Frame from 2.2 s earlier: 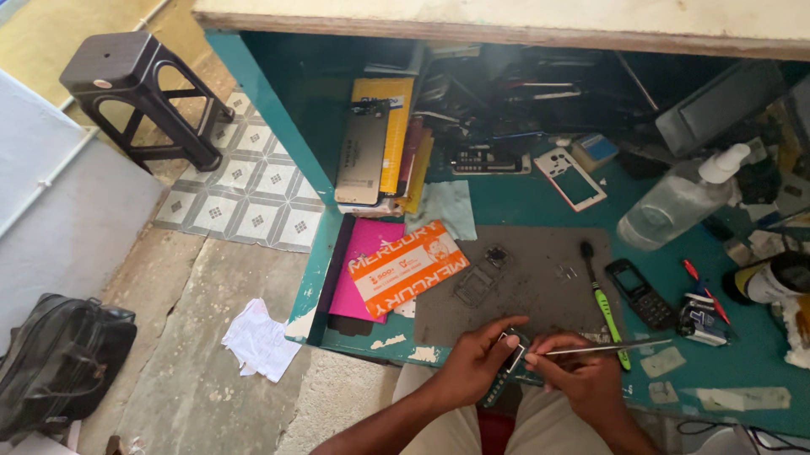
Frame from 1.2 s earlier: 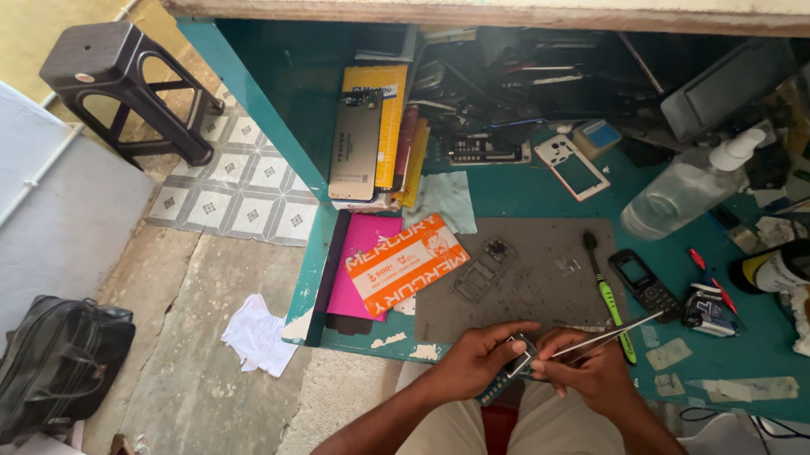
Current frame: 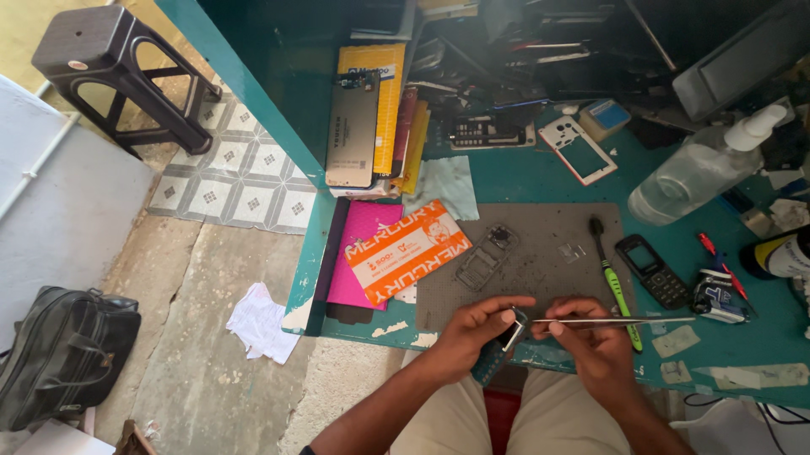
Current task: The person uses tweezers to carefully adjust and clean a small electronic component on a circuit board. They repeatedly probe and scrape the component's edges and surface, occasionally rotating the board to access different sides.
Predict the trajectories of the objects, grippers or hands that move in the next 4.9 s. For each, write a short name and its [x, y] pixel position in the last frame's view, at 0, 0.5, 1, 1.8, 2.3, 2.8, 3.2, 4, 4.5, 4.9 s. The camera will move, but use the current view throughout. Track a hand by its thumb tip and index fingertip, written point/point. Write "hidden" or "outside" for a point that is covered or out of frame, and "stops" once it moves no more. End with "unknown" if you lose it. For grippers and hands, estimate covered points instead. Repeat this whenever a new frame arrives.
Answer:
green phone circuit board with small screen: [502, 345] [497, 342] [492, 342] [497, 358] [497, 360] [496, 362] [507, 351] [515, 357] [516, 361] [519, 370]
long metal tweezers: [610, 321] [589, 317] [606, 326] [616, 335] [599, 340] [616, 336] [632, 387] [624, 413] [633, 423] [640, 412]
left hand: [513, 312]/[534, 303] [506, 306]/[529, 299] [502, 307]/[526, 298] [512, 327]/[544, 316] outside [509, 323]/[538, 314] [520, 318]/[550, 317] [529, 331]/[556, 329] [530, 335]/[558, 333] [536, 344]/[560, 339]
right hand: [552, 321]/[553, 306] [547, 335]/[558, 312] [556, 351]/[564, 331] [563, 366]/[574, 346] [549, 362]/[561, 341] [565, 353]/[571, 345] [593, 378]/[604, 357] [580, 430]/[572, 376] [610, 441]/[588, 392] [587, 407]/[586, 382]

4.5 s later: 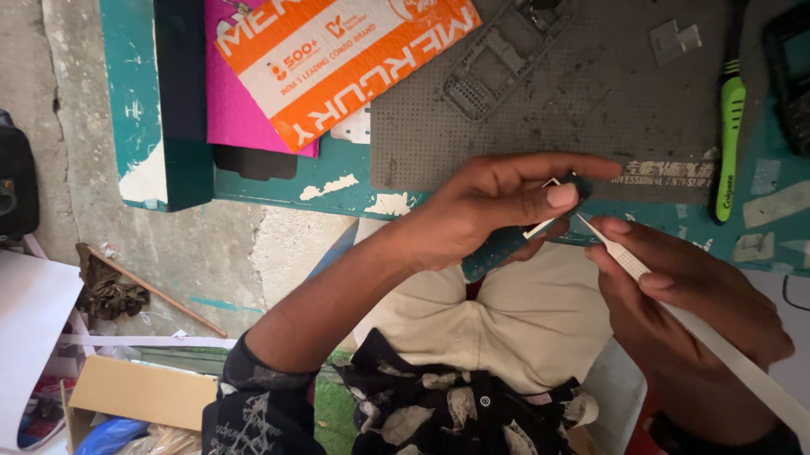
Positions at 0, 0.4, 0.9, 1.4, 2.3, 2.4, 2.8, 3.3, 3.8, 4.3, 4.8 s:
green phone circuit board with small screen: [525, 231] [526, 241] [520, 250] [508, 231] [493, 208] [494, 208] [491, 211] [488, 215] [491, 221] [495, 229] [497, 235]
long metal tweezers: [696, 326] [706, 301] [703, 261] [722, 289] [698, 290] [698, 291] [695, 293] [693, 296] [695, 296] [690, 297] [685, 301]
left hand: [569, 195]/[609, 179] [570, 206]/[609, 188] [565, 216]/[613, 209] [546, 194]/[598, 206] [520, 143]/[604, 202] [522, 145]/[605, 206] [518, 150]/[590, 212] [515, 158]/[599, 214] [517, 162]/[600, 223] [523, 169]/[602, 229] [527, 175]/[608, 235]
right hand: [642, 334]/[632, 276] [612, 280]/[624, 250] [645, 257]/[677, 236] [686, 280]/[724, 257] [668, 272]/[663, 285] [667, 276]/[667, 280] [667, 277]/[665, 275] [673, 292]/[677, 282] [674, 293]/[708, 277] [668, 287]/[657, 292] [658, 288]/[699, 270]

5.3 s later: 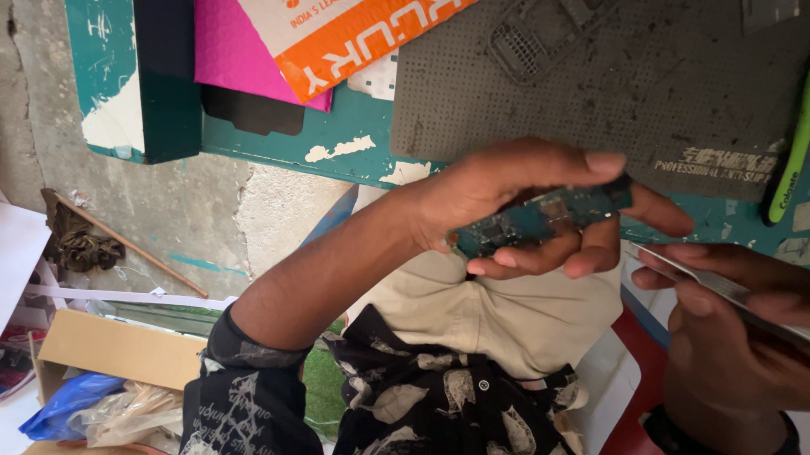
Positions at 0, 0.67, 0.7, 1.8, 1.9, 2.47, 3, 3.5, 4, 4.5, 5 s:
green phone circuit board with small screen: [542, 217] [567, 240] [567, 240] [560, 240] [554, 231] [522, 224] [519, 218] [510, 225] [503, 218] [499, 216] [517, 238]
long metal tweezers: [734, 300] [743, 315] [744, 315] [780, 341] [785, 313] [721, 227] [650, 258] [687, 188] [651, 189] [715, 277] [724, 298]
left hand: [605, 155]/[663, 222] [622, 210]/[669, 199] [622, 210]/[668, 199] [612, 217]/[659, 179] [611, 205]/[660, 168] [590, 201]/[627, 161] [589, 182]/[622, 143] [571, 203]/[604, 162] [563, 186]/[599, 153] [542, 176]/[582, 128] [563, 197]/[604, 166]
right hand: [698, 288]/[753, 277] [689, 288]/[751, 287] [688, 289]/[751, 286] [658, 272]/[736, 266] [637, 256]/[675, 256] [604, 217]/[622, 200] [568, 236]/[585, 216] [590, 204]/[586, 185] [591, 214]/[587, 201] [605, 247]/[632, 231] [620, 254]/[696, 249]

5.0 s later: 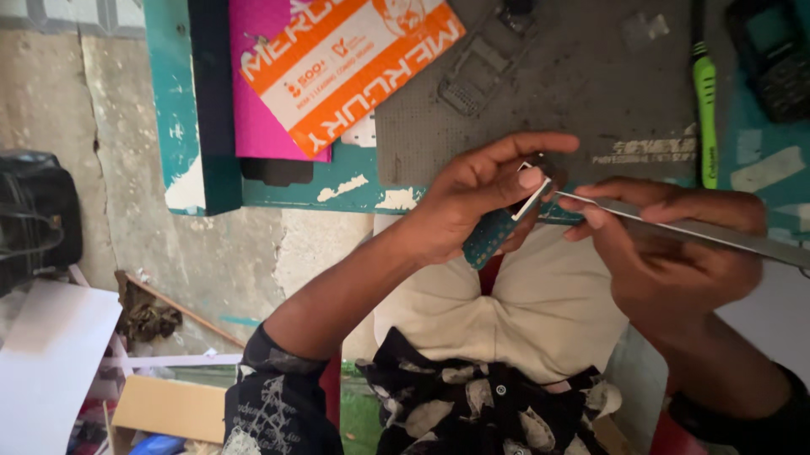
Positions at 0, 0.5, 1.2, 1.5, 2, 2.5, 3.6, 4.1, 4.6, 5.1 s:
green phone circuit board with small screen: [509, 216] [514, 217] [516, 223] [515, 226] [515, 225] [502, 209] [490, 212] [486, 212] [485, 207] [484, 205]
long metal tweezers: [690, 229] [685, 250] [689, 242] [696, 224] [708, 219] [673, 163] [615, 147] [661, 153] [659, 166] [680, 150]
left hand: [535, 172]/[572, 145] [544, 176]/[576, 149] [546, 180]/[579, 155] [551, 183]/[586, 161] [552, 186]/[586, 165] [539, 174]/[576, 154] [540, 180]/[580, 152] [532, 173]/[574, 147] [521, 163]/[563, 137] [517, 160]/[558, 135]
right hand: [598, 213]/[653, 191] [589, 223]/[646, 202] [595, 211]/[636, 188] [612, 213]/[638, 193] [610, 214]/[644, 198] [585, 189]/[595, 174] [560, 189]/[561, 176] [582, 181]/[594, 161] [581, 191]/[584, 175] [587, 176]/[601, 143]

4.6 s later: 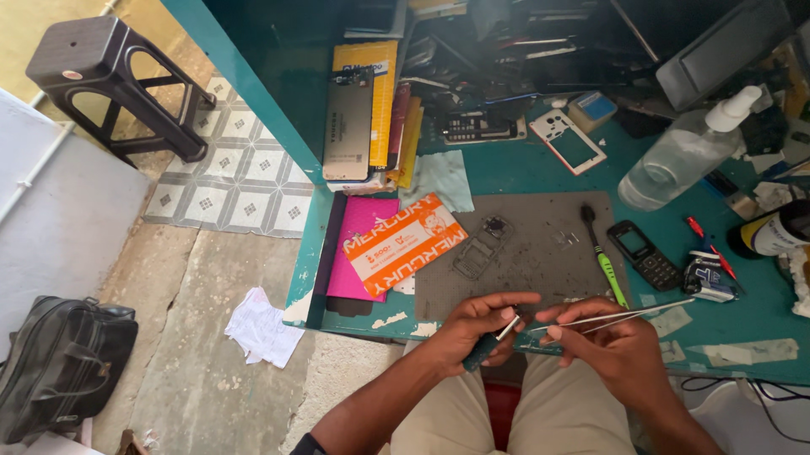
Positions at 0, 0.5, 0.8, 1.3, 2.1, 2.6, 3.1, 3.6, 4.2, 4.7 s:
green phone circuit board with small screen: [494, 340] [492, 339] [492, 339] [492, 337] [491, 340] [492, 341] [496, 348] [498, 350] stops
long metal tweezers: [610, 317] [618, 306] [617, 315] [604, 313] [602, 322] [603, 327] [617, 345] [624, 353] [618, 388] [613, 377]
left hand: [514, 307]/[540, 295] [511, 306]/[537, 293] [509, 306]/[535, 295] [508, 304]/[533, 293] [510, 307]/[533, 293] [510, 309]/[535, 297] [511, 320]/[534, 307] [514, 317]/[539, 305] [514, 320]/[540, 309] [516, 324]/[540, 310]
right hand: [562, 334]/[563, 324] [564, 323]/[568, 301] [562, 332]/[567, 318] [556, 331]/[557, 315] [553, 334]/[562, 317] [550, 337]/[561, 321] [552, 345]/[568, 330] [558, 349]/[577, 334] [544, 357]/[562, 347] [541, 360]/[559, 346]

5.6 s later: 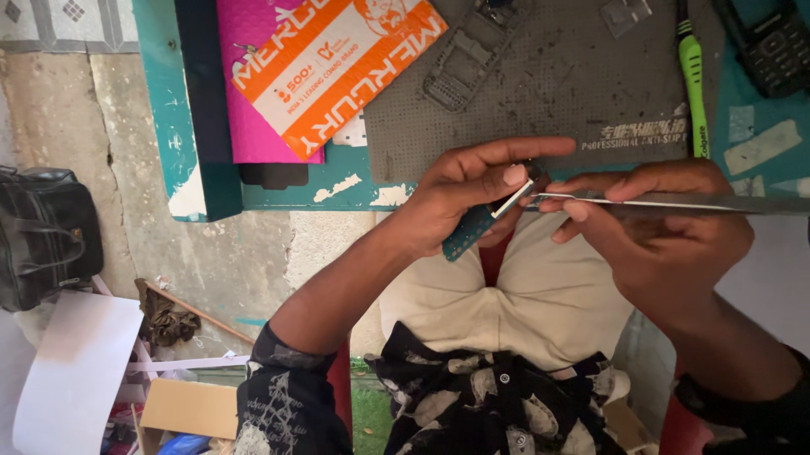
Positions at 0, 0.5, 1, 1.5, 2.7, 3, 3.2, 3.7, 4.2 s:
green phone circuit board with small screen: [489, 216] [492, 219] [493, 217] [486, 223] [493, 236] [493, 243] [495, 244] stops
long metal tweezers: [677, 205] [682, 232] [680, 271] [678, 226] [646, 227] [643, 229] [642, 228] [651, 210] [657, 228]
left hand: [522, 171]/[565, 144] [525, 174]/[564, 153] [525, 175]/[573, 169] [527, 183]/[572, 197] [537, 208]/[577, 211] [537, 217]/[575, 212] [539, 218]/[579, 210] stops
right hand: [579, 205]/[613, 187] [572, 222]/[610, 191] [561, 236]/[565, 207] [576, 215]/[608, 198] [581, 230]/[608, 208] [589, 234]/[613, 213] [594, 234]/[613, 216] [613, 219]/[619, 206] [616, 234]/[635, 211]

